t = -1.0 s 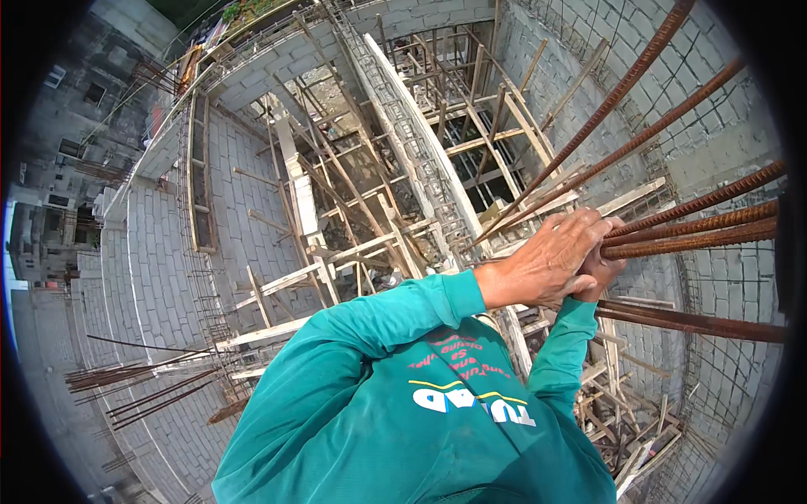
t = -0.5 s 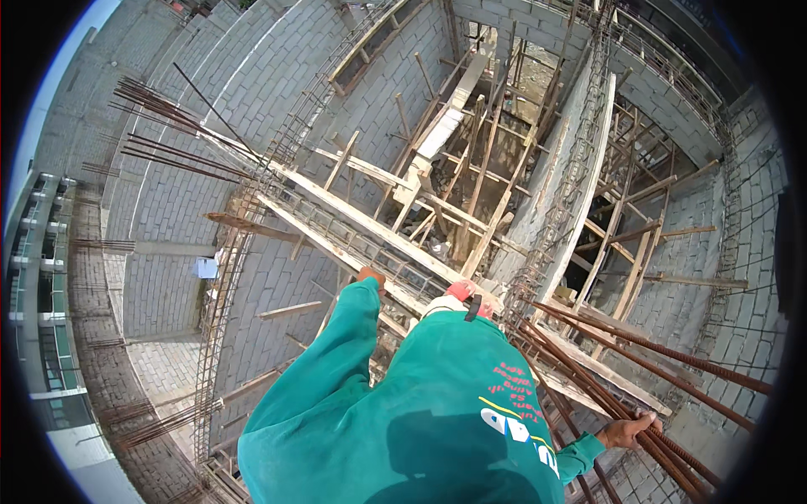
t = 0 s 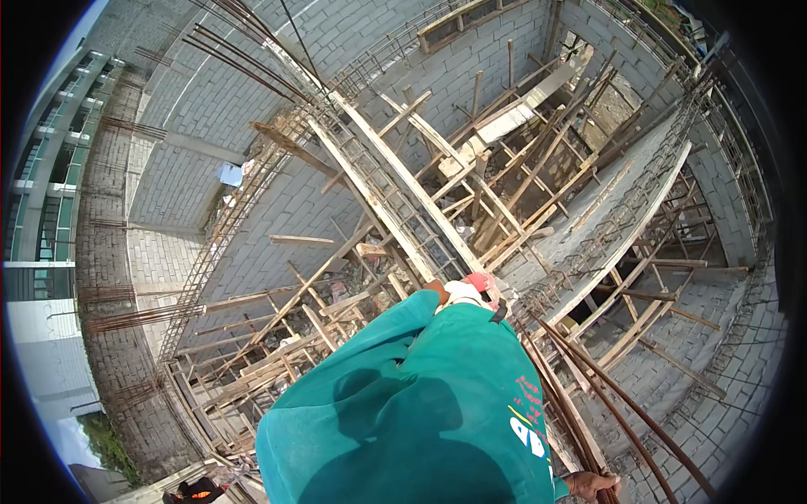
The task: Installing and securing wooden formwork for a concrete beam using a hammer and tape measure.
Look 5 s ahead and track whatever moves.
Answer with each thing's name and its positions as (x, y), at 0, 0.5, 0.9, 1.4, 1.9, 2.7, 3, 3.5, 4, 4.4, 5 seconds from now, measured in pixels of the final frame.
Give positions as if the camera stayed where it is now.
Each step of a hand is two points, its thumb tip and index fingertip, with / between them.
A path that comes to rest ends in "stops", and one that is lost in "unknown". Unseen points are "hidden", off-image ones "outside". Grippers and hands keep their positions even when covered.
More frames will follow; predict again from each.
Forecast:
left hand: (449, 294)/(437, 296) (473, 284)/(467, 275) (467, 275)/(462, 272) (470, 286)/(459, 281) (473, 272)/(479, 269) (481, 281)/(472, 275) (481, 285)/(471, 273) (482, 283)/(477, 281) (469, 287)/(473, 282) (462, 283)/(453, 277) (463, 282)/(453, 280)
right hand: (628, 479)/(626, 478) (623, 474)/(619, 475) (618, 483)/(615, 482) (615, 480)/(618, 480) (614, 476)/(618, 475) (614, 478)/(616, 476) (621, 476)/(622, 473) (621, 479)/(621, 476) (649, 454)/(647, 454) (641, 466)/(637, 468) (627, 484)/(622, 484)

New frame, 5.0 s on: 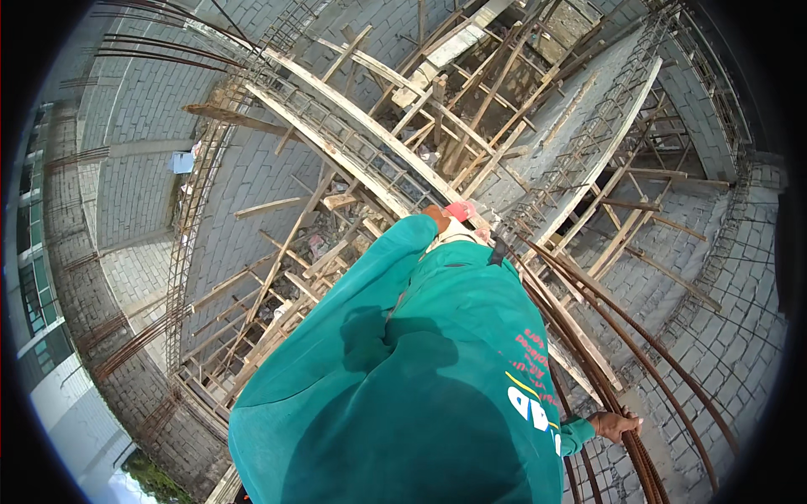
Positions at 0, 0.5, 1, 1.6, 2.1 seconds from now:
left hand: (449, 219)/(437, 218) (426, 225)/(416, 221) (486, 204)/(478, 198) (628, 382)/(648, 353) (607, 458)/(630, 434)

